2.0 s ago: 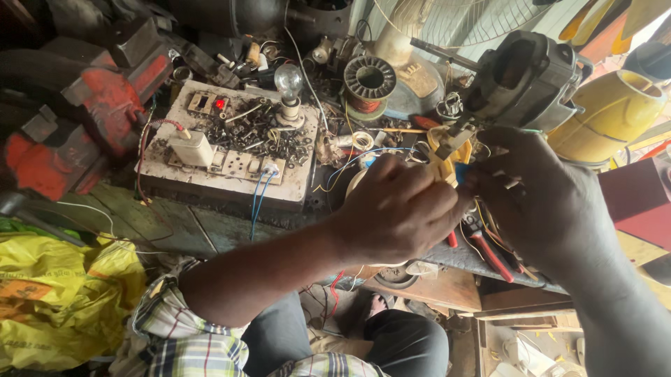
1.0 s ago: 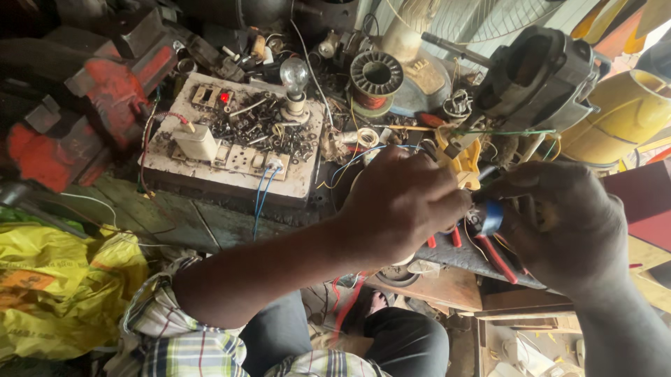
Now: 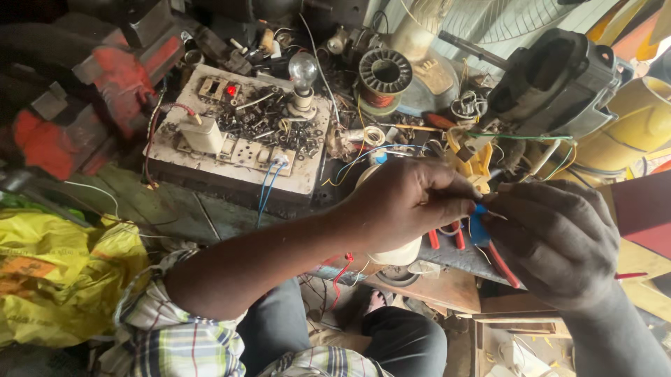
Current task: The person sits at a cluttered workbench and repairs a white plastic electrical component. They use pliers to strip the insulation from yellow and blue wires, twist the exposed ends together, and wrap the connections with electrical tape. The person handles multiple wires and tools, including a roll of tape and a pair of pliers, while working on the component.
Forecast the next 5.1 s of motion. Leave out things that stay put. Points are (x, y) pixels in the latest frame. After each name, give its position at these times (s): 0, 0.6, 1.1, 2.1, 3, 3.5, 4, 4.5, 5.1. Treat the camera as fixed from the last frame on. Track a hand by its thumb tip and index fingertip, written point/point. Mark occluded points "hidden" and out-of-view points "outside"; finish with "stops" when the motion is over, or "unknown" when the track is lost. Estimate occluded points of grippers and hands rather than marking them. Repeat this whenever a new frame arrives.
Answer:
spliced motor wires with blue tape: (479, 218) (489, 178) (493, 193) (489, 187) (481, 217) (479, 209) (483, 200) (485, 211) (469, 217)
left hand: (467, 213)/(474, 207) (463, 210)/(474, 197) (484, 212)/(478, 198) (458, 207)/(463, 208) (471, 215)/(482, 209) (471, 223)/(460, 209) (466, 218)/(475, 212) (472, 221)/(465, 207) (462, 226)/(458, 212)
right hand: (487, 228)/(487, 218) (502, 192)/(526, 153) (496, 204)/(504, 198) (505, 202)/(526, 159) (479, 224)/(480, 222) (483, 215)/(519, 193) (500, 203)/(511, 172) (495, 217)/(508, 202) (475, 223)/(486, 209)

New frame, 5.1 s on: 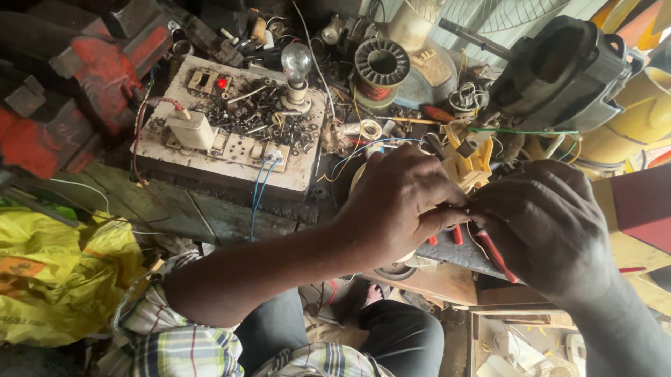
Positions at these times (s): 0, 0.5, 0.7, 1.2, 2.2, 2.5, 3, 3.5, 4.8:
spliced motor wires with blue tape: (468, 209) (472, 198) (474, 195) (476, 192) (487, 198) (524, 218) stops
left hand: (461, 221)/(457, 207) (455, 220)/(463, 199) (451, 220)/(466, 198) (452, 223)/(473, 198) (470, 212)/(470, 203) (461, 235)/(468, 200) (314, 293)/(315, 293) (342, 322)/(337, 322) (350, 324)/(345, 324)
right hand: (474, 218)/(486, 204) (482, 212)/(496, 190) (485, 206)/(495, 186) (497, 194)/(504, 171) (489, 212)/(484, 195) (510, 240)/(539, 218) (367, 350)/(371, 341) (361, 339)/(364, 332) (386, 318)/(386, 313)

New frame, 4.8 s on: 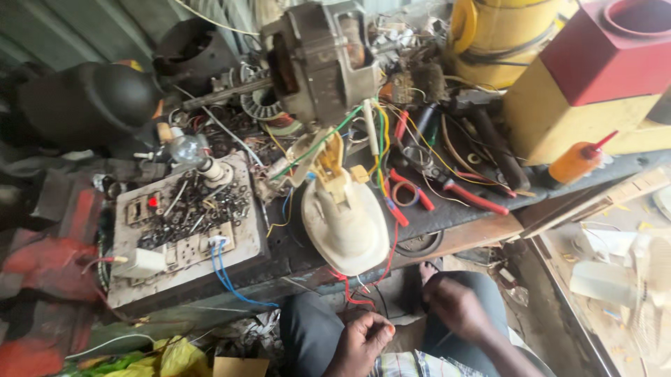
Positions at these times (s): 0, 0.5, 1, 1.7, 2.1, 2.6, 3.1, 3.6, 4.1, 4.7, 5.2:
long thin yellow wire: (437, 155) (437, 155) (437, 155) (437, 155) (432, 152) (440, 147) (454, 145) (475, 125) (456, 149) stops
left hand: (392, 331)/(390, 333) (390, 334)/(389, 336) (390, 335)/(389, 335) (392, 335)/(389, 336) (395, 333)/(392, 334) (397, 336)/(394, 336) (400, 339)/(397, 337) (402, 338)/(400, 339) (407, 339)/(403, 339) (370, 314)/(365, 313) (293, 232)/(276, 226)
right hand: (432, 302)/(430, 297) (485, 191)/(483, 176) (483, 189)/(481, 187) (474, 198)/(477, 195) (461, 207)/(459, 199) (475, 197)/(480, 188) (476, 196)/(480, 189) (531, 158)/(535, 159) (460, 215)/(458, 201) (469, 208)/(463, 198) (481, 208)/(473, 201)

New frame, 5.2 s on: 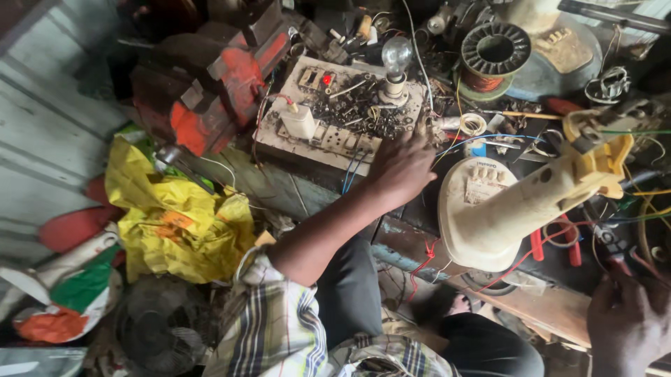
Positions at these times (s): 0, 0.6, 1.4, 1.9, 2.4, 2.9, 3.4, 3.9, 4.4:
short yellow wire: hidden hidden (404, 99) (335, 232) (369, 261) (444, 309) (462, 321) (501, 319) (468, 306)
loose blue wire: (477, 137) (493, 140) (422, 63) (359, 168) (408, 238) (414, 251) (418, 87) (477, 125) (477, 125)
left hand: (436, 175)/(424, 158) (446, 149)/(443, 158) (399, 100)/(404, 106) (332, 217)/(340, 223) (349, 271)/(350, 279) (368, 284)/(371, 294) (390, 106)/(381, 105) (391, 129)/(379, 84) (461, 294)/(470, 296)
right hand: (616, 292)/(615, 280) (614, 294)/(614, 284) (616, 294)/(618, 288) (466, 311)/(473, 278) (391, 279)/(390, 278) (509, 337)/(501, 315) (501, 341)/(501, 319) (484, 345)/(497, 320) (454, 356)/(450, 325)

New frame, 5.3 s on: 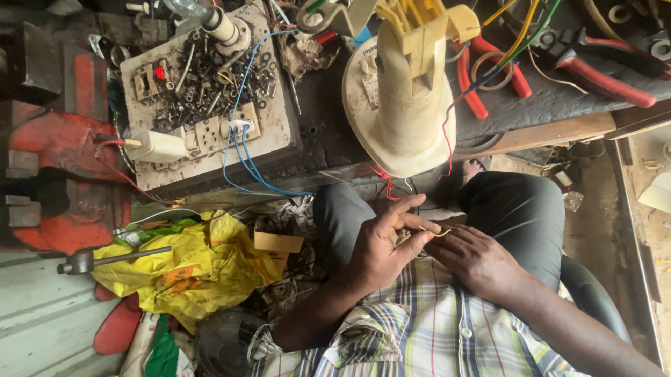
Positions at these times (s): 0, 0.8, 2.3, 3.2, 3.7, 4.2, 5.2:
short yellow wire: (437, 234) (469, 236) (491, 251) (454, 260) (437, 239) (404, 212) (423, 228)
metal scissors: hidden hidden hidden hidden hidden outside (666, 198)
left hand: (427, 236)/(423, 197) (424, 251)/(426, 244) (425, 223)/(419, 218) (450, 268)/(451, 253) (424, 241)/(423, 231) (409, 238)/(412, 228) (423, 237)/(426, 230)
right hand: (448, 267)/(428, 245) (519, 211)/(523, 197) (504, 240)/(503, 235) (461, 227)/(452, 210) unknown

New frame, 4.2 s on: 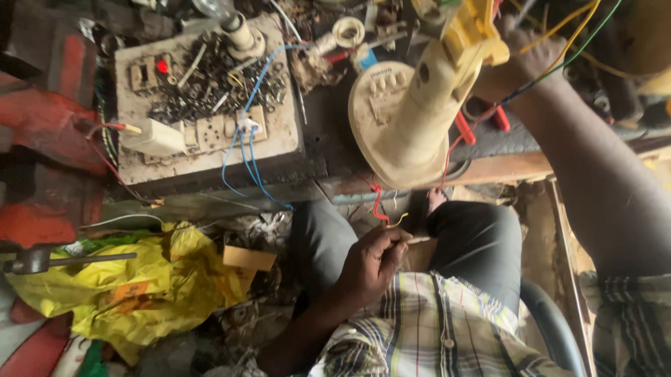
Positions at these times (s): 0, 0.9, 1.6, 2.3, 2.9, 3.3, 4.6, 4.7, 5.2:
short yellow wire: (399, 220) (416, 236) (403, 208) (417, 210) (426, 215) (433, 218) (439, 225) (439, 225) (444, 229)
metal scissors: (521, 16) (619, 218) (452, 247) (450, 251) stops
left hand: (403, 245)/(406, 235) (416, 244)/(419, 238) (434, 251)/(442, 239) (435, 250)/(440, 242) (435, 253)/(436, 244) (431, 255)/(435, 246) (430, 267)/(434, 250) (431, 267)/(435, 250) (436, 264)/(439, 251)
right hand: (470, 48)/(498, 18) (556, 247)/(591, 221) (447, 289)/(469, 243) (447, 295)/(465, 251) (446, 290)/(467, 248) (444, 286)/(466, 251) (456, 260)/(475, 251) stops

